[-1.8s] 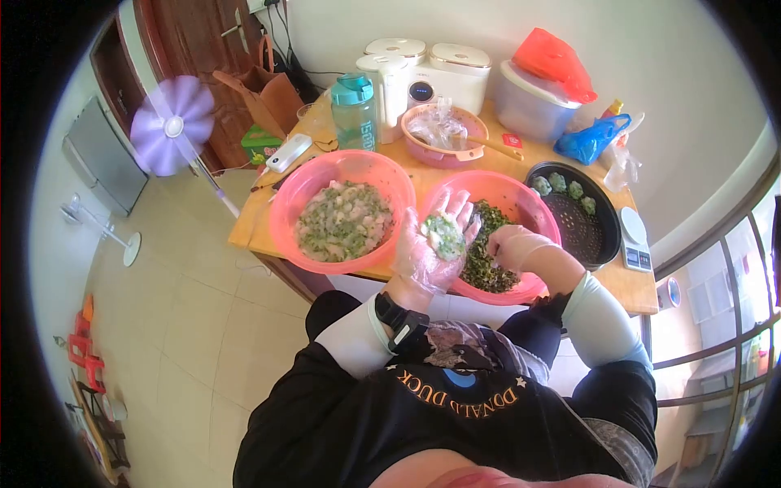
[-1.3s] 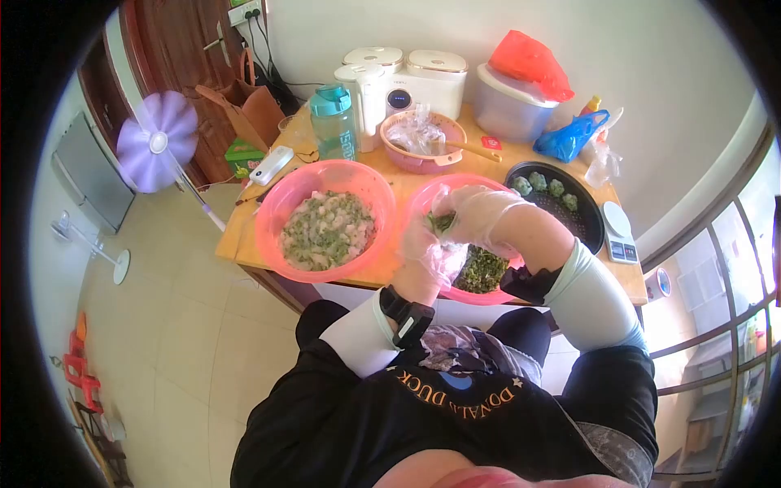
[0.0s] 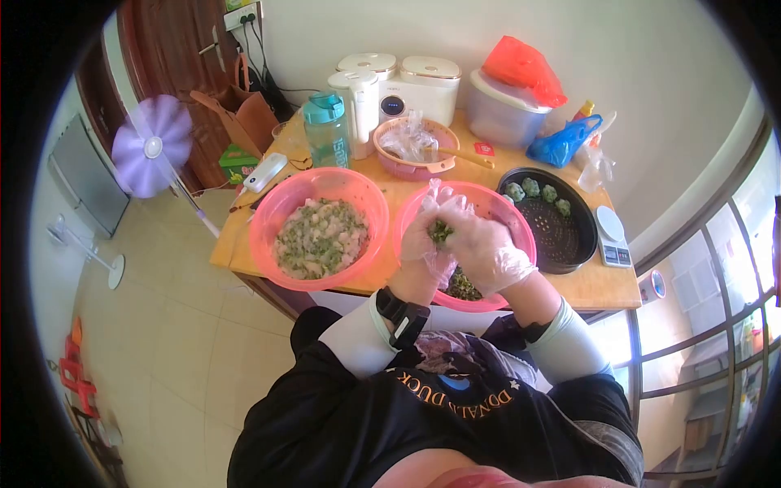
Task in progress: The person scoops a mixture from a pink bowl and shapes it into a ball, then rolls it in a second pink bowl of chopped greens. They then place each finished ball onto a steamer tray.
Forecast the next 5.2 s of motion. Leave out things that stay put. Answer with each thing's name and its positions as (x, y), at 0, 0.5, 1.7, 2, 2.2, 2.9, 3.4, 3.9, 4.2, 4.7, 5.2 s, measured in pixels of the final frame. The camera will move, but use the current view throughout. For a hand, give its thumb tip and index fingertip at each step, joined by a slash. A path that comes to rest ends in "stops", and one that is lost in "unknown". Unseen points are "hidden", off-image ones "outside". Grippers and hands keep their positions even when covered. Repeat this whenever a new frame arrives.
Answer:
green-flecked dough ball: (439, 231) (451, 232) (441, 232) (441, 232) (443, 235) (441, 228) (438, 232) (447, 230) (447, 231) (435, 227) (469, 227)
left hand: (435, 206)/(436, 184) (438, 204)/(448, 185) (421, 201)/(450, 194) (438, 204)/(451, 190) (442, 206)/(452, 194) (430, 204)/(449, 204) (416, 203)/(439, 200) (426, 200)/(453, 211) (427, 196)/(456, 213) (407, 203)/(437, 204) (447, 184)/(462, 196)
right hand: (452, 245)/(441, 217) (460, 252)/(453, 229) (458, 251)/(455, 243) (460, 237)/(454, 231) (456, 237)/(449, 233) (443, 254)/(431, 234) (457, 239)/(454, 220) (447, 242)/(447, 223) (450, 239)/(446, 232) (447, 246)/(443, 219) (477, 220)/(467, 207)

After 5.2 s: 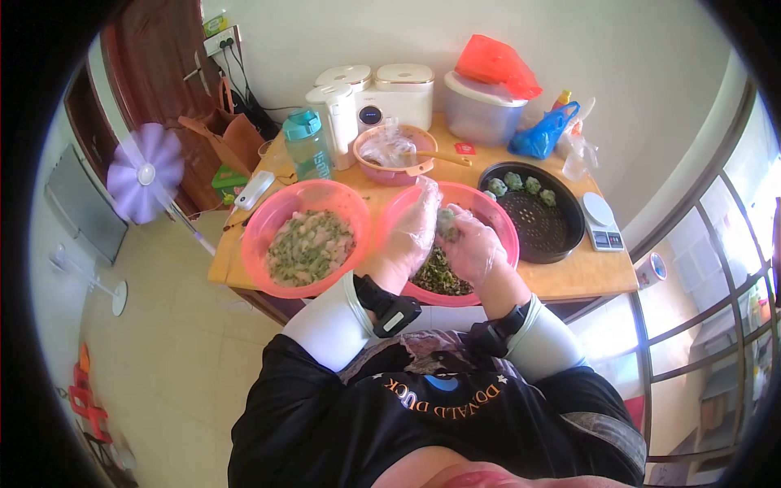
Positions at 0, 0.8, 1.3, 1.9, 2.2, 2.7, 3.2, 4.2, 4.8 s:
green-flecked dough ball: (447, 224) (442, 213) (424, 207) (418, 210) (415, 208) (410, 212) (417, 217) (416, 225) (405, 218)
left hand: (419, 184)/(437, 194) (455, 215)/(455, 201) (421, 191)/(432, 189) (404, 189)/(431, 190) (396, 192)/(423, 191) (392, 194)/(424, 191) (411, 192)/(429, 194) (413, 206)/(422, 195) (389, 193)/(415, 187)
right hand: (454, 217)/(444, 205) (493, 190)/(449, 203) (487, 181)/(426, 192) (416, 217)/(405, 192) (410, 221)/(402, 205) (420, 221)/(414, 212) (421, 230)/(419, 231) (422, 226)/(416, 227) (440, 211)/(425, 214)

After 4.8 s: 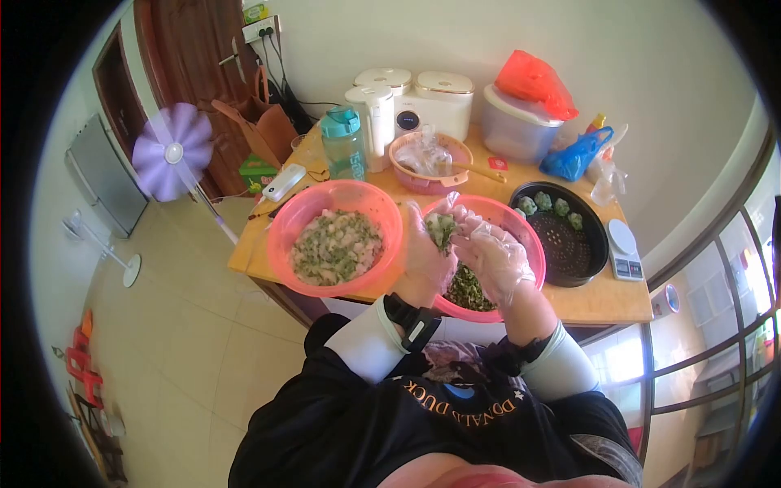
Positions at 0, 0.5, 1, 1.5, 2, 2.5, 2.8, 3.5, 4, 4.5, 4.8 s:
green-flecked dough ball: (441, 229) (442, 230) (447, 232) (465, 233) (483, 233) (500, 233) (510, 237) (516, 237) (519, 242) (519, 241) (498, 242)
left hand: (427, 203)/(454, 200) (431, 208)/(445, 200) (442, 209)/(452, 189) (450, 206)/(449, 182) (429, 220)/(456, 181) (486, 215)/(484, 178) (515, 265)/(529, 233) (514, 284)/(521, 248) (506, 273)/(512, 231) (505, 279)/(508, 236) (467, 231)/(483, 224)
right hand: (476, 227)/(461, 228) (469, 232)/(462, 214) (448, 242)/(445, 219) (451, 225)/(449, 204) (465, 219)/(458, 205) (512, 213)/(504, 211) (522, 217)/(512, 213) (524, 222)/(515, 219) (521, 221)/(512, 217) (529, 219)/(519, 218) (503, 217)/(499, 212)

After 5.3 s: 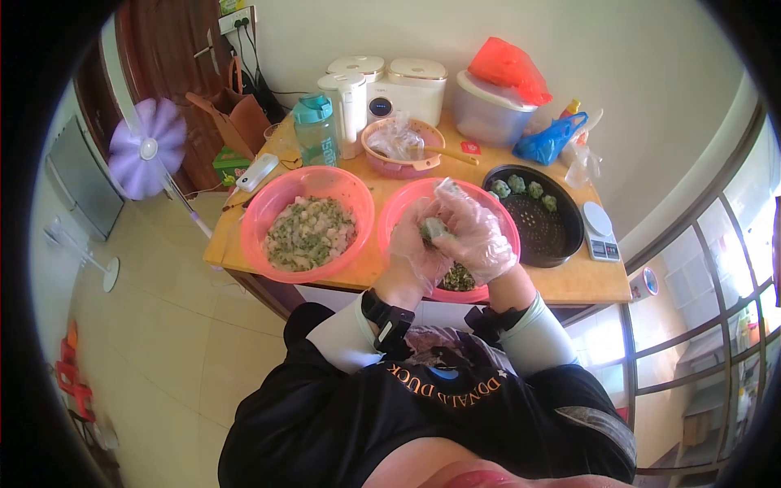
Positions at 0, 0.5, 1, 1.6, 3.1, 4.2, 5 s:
green-flecked dough ball: (433, 231) (422, 225) (415, 223) (419, 218) hidden (438, 233) (423, 230)
left hand: (429, 198)/(446, 197) (414, 194)/(420, 195) (407, 194)/(418, 192) (413, 205)/(438, 205) (495, 228)/(508, 214) (426, 198)/(455, 198) (418, 198)/(443, 185)
right hand: (434, 235)/(430, 204) (450, 221)/(429, 211) (474, 202)/(445, 195) (418, 239)/(413, 223) (496, 192)/(492, 188) (425, 230)/(423, 222) (453, 196)/(431, 166)

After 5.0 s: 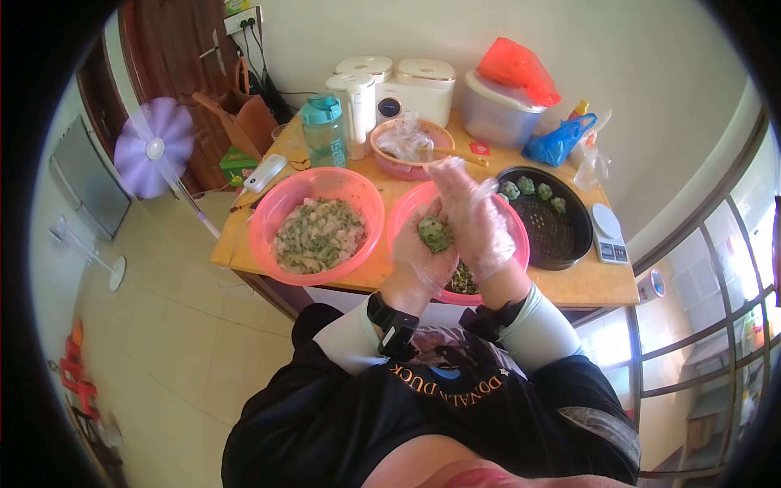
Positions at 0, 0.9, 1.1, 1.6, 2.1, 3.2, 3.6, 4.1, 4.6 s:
green-flecked dough ball: (434, 233) (455, 221) (460, 218) (452, 229) (444, 239) (441, 239) (435, 227) (465, 214) (503, 200)
left hand: (430, 201)/(455, 188) (399, 203)/(440, 196) (404, 182)/(455, 184) (429, 185)/(456, 187) (427, 207)/(454, 192) (419, 204)/(460, 196) (409, 192)/(442, 186) (444, 190)/(458, 182) (473, 218)/(487, 190)
right hand: (465, 200)/(443, 169) (423, 224)/(420, 231) (471, 188)/(453, 197) (452, 206)/(446, 205) (472, 205)/(447, 193) (434, 255)/(430, 244) (439, 242)/(427, 204) (459, 221)/(450, 199) (499, 222)/(494, 204)

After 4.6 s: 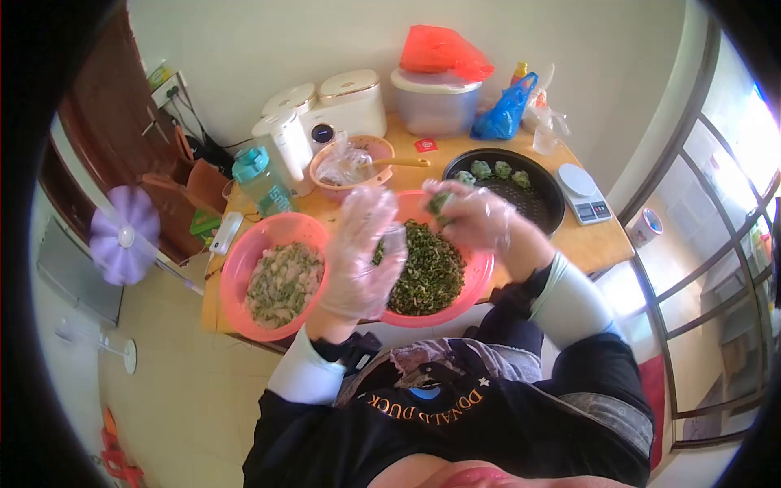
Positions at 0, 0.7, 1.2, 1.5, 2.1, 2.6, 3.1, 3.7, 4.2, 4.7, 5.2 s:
green-flecked dough ball: (439, 204) (473, 220) (489, 228) (483, 231) (483, 228) (510, 223) hidden hidden hidden hidden hidden
left hand: (398, 241)/(401, 208) (354, 263)/(355, 240) (354, 268)/(355, 244) (356, 268)/(354, 242) (348, 276)/(348, 249) (352, 272)/(353, 250) (333, 228)/(337, 214) (263, 301)/(265, 292) (278, 318)/(274, 294) (265, 310)/(272, 294) (259, 302)/(269, 296)
right hand: (443, 226)/(431, 210) (493, 236)/(481, 231) (504, 228)/(479, 215) (497, 238)/(481, 220) (495, 234)/(494, 220) (496, 195)/(491, 194) (432, 286)/(441, 285) (428, 295)/(439, 289) (427, 296)/(438, 292) (426, 294)/(439, 289) (426, 293)/(440, 286)

